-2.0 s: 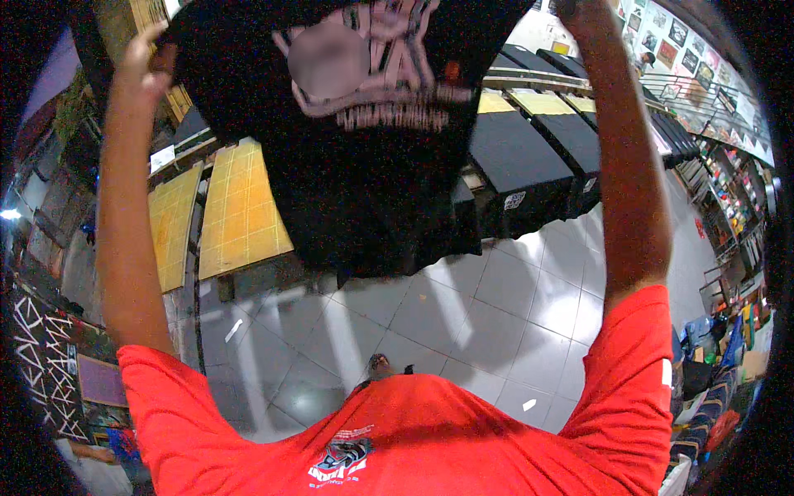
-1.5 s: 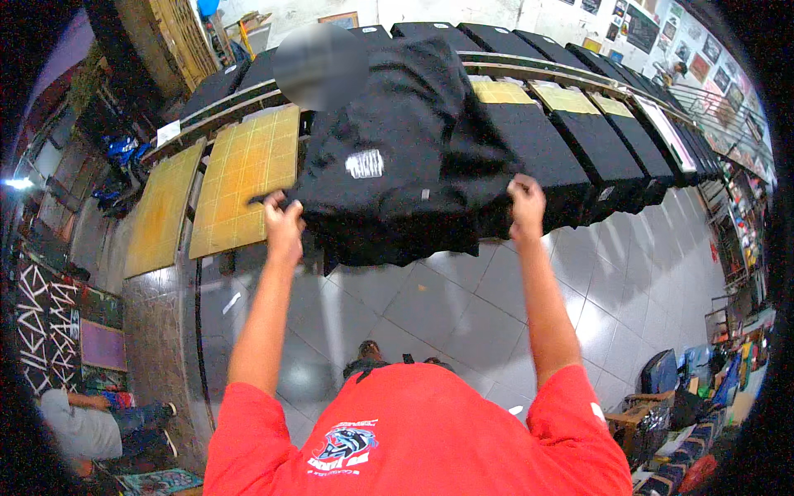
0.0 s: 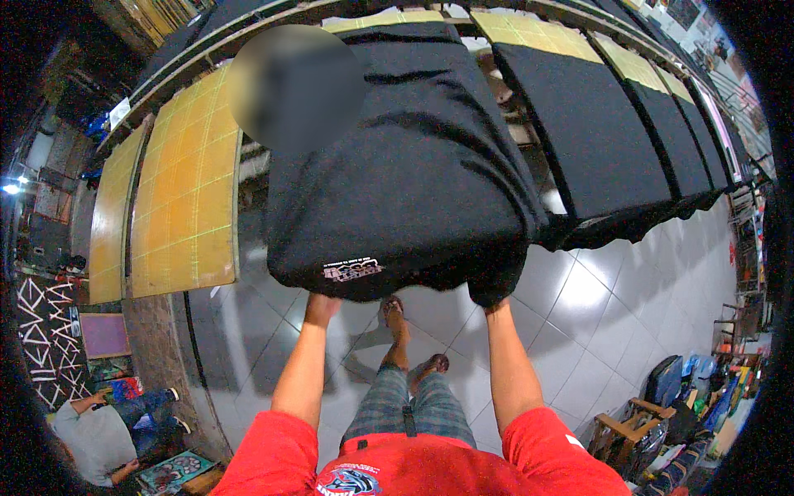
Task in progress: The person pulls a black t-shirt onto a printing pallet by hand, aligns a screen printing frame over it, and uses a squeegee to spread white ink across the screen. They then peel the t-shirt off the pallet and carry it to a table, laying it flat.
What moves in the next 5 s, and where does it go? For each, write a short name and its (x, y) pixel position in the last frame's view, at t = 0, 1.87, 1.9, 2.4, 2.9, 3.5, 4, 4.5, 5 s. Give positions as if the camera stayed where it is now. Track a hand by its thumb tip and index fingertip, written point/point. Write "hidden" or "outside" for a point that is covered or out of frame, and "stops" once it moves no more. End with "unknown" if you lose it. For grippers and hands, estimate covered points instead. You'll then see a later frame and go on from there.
black printed t-shirt bundle: (397, 174) (618, 196) (605, 191) (552, 151) (549, 155) (641, 201) hidden (744, 180) (733, 184)
left hand: (321, 268)/(333, 259) (517, 294)/(516, 285) (511, 294)/(509, 283) (501, 222)/(514, 216) (495, 233)/(507, 229) (563, 305)/(553, 290) unknown
right hand: (475, 263)/(479, 245) (672, 266)/(668, 253) (661, 266)/(658, 255) (605, 230)/(597, 225) (603, 225)/(592, 219) (674, 282)/(667, 272) unknown

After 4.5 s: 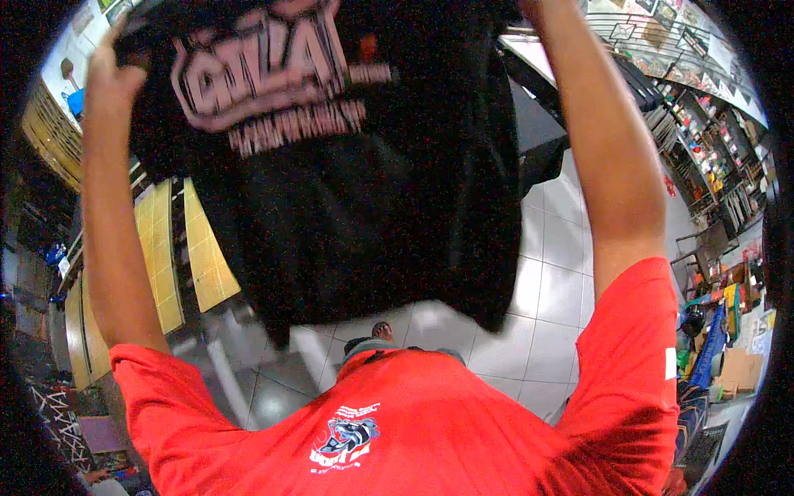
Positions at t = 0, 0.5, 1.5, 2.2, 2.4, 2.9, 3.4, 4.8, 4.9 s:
black printed t-shirt bundle: (354, 161) (435, 152) (385, 192) (408, 197) (442, 192) (619, 163) (531, 87) (474, 151) (472, 150)
left hand: (129, 28)/(138, 24) (327, 252)/(319, 242) (336, 257)/(344, 254) (378, 305)/(384, 301) (381, 293)/(375, 291) (446, 161)/(393, 142) outside (448, 197)/(451, 189) (447, 198)/(450, 190)
right hand: outside (533, 163)/(528, 154) (455, 206)/(442, 206) (497, 247)/(483, 253) (522, 231)/(510, 230) (658, 115)/(639, 101) outside (531, 169)/(521, 170) (530, 170)/(520, 171)

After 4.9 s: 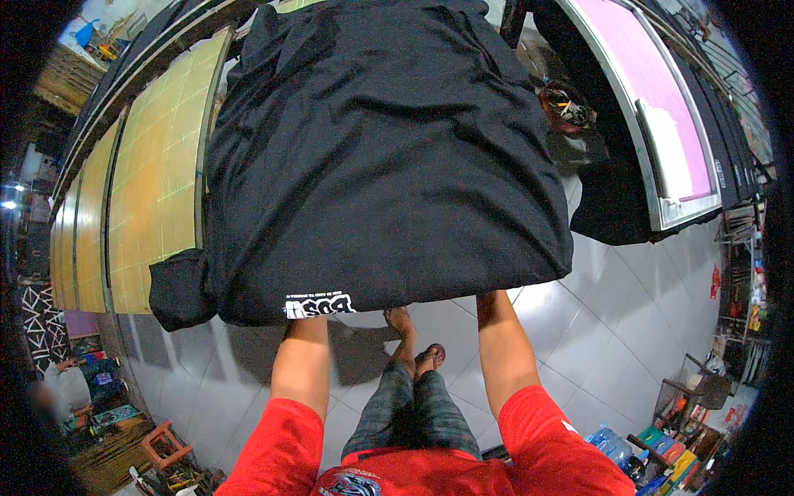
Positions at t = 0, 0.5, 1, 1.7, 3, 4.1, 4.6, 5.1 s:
black printed t-shirt bundle: (385, 167) (394, 231) (386, 471) hidden hidden hidden hidden outside
left hand: (294, 252)/(315, 234) (288, 375)/(314, 348) (281, 405)/(291, 374) unknown
right hand: (495, 237)/(482, 227) (517, 354)/(506, 341) (573, 382)/(558, 354) unknown

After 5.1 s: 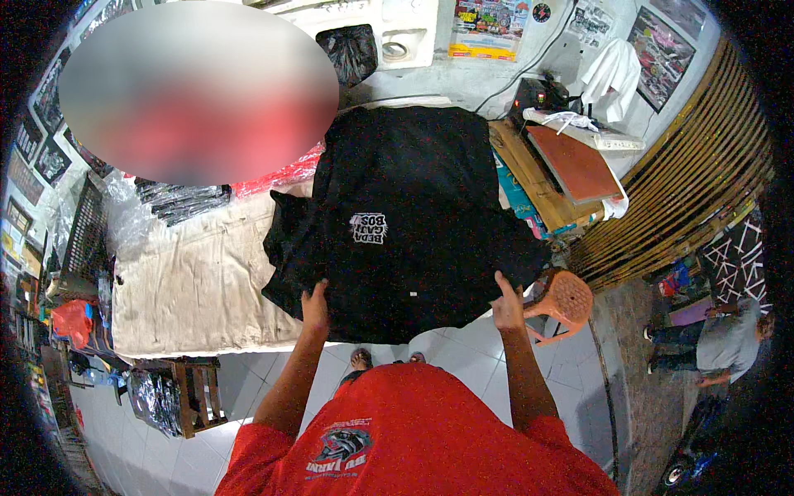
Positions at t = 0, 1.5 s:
left hand: (324, 282)/(319, 277) (301, 331)/(288, 322)
right hand: (490, 290)/(502, 269) (514, 304)/(510, 301)

